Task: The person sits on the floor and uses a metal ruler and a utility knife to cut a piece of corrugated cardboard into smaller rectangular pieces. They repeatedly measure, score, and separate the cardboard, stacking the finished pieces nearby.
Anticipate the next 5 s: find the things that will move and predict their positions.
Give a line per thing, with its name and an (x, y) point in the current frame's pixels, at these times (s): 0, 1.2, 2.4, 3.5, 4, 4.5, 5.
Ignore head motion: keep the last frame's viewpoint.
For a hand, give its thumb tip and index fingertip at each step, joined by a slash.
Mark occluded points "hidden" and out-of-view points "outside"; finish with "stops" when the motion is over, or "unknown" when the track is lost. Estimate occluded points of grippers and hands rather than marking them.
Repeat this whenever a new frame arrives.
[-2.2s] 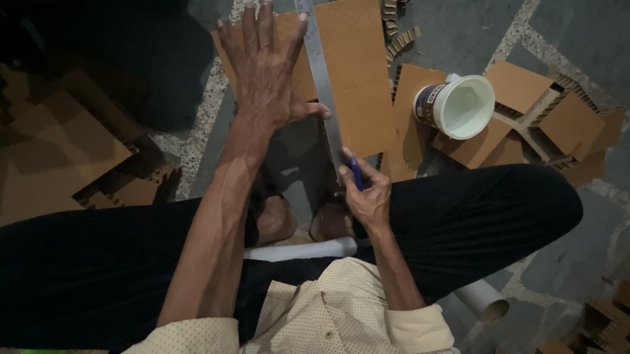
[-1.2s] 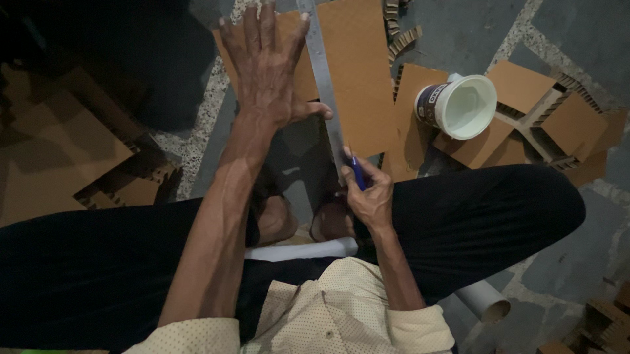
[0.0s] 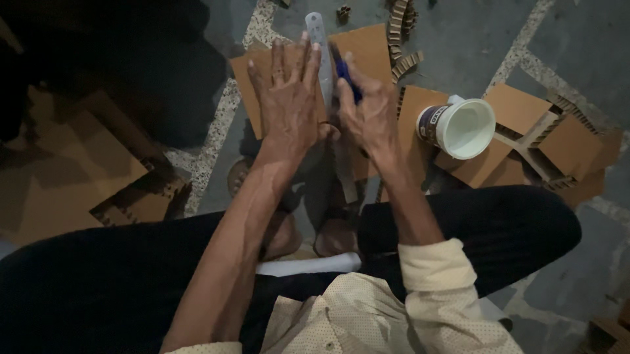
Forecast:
metal ruler: (329, 103) (331, 102) (375, 93) (393, 86) stops
blue utility knife: (344, 73) (350, 146) (404, 167) (342, 58) (345, 53) (348, 88) (367, 189)
left hand: (329, 134)/(313, 46) (331, 131)/(313, 43) (323, 127)/(305, 34) (305, 119)/(305, 37) (310, 125)/(305, 39) (306, 116)/(307, 37) (309, 121)/(305, 38)
right hand: (345, 82)/(350, 54) (355, 161)/(350, 147) (381, 169)/(386, 172) (346, 69)/(348, 45) (350, 63)/(343, 37) (359, 96)/(349, 81) (368, 199)/(366, 174)

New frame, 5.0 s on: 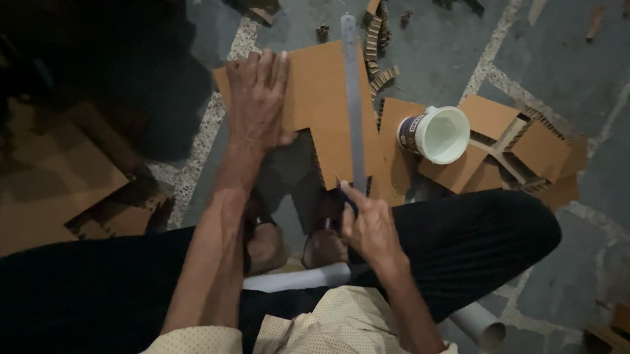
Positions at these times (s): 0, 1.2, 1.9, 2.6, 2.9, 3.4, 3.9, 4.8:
metal ruler: (354, 108) (354, 108) (354, 108) (377, 90) (350, 87) (353, 73) stops
blue utility knife: (348, 199) hidden (399, 200) (381, 177) (368, 172) (335, 93) (329, 78) (338, 151)
L-shaped cardboard sheet: (317, 98) (316, 95) (317, 95) (315, 95) (307, 102) (304, 101) (301, 102) (311, 104)
left hand: (288, 134)/(279, 54) (291, 134)/(281, 51) (294, 126)/(281, 52) (339, 165)/(272, 104) (308, 183)/(292, 118) (306, 189)/(295, 125) (312, 199)/(301, 130) (315, 197)/(302, 131)
right hand: (350, 208)/(346, 183) (351, 202)/(354, 192) (377, 191)/(377, 195) (356, 171)/(364, 163) (352, 172)/(356, 164) (332, 104)/(342, 79) (333, 93)/(333, 71) (339, 158)/(337, 133)

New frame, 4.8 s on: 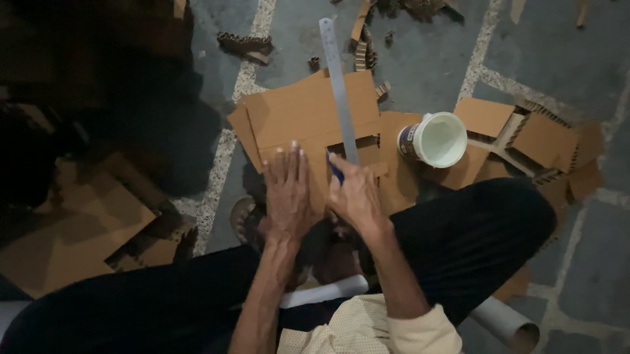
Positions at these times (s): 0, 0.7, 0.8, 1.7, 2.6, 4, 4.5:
metal ruler: (341, 100) (338, 96) (332, 97) (324, 101) stops
blue utility knife: (335, 169) (355, 150) (353, 155) (347, 158) stops
left hand: (320, 215)/(301, 154) (322, 147)/(302, 82) (326, 149)/(303, 83) (327, 152)/(303, 83) (326, 152)/(301, 84) (329, 151)/(315, 89) (328, 153)/(316, 92)
right hand: (336, 176)/(332, 152) (346, 152)/(354, 146) (343, 157)/(352, 150) (338, 160)/(344, 156) stops

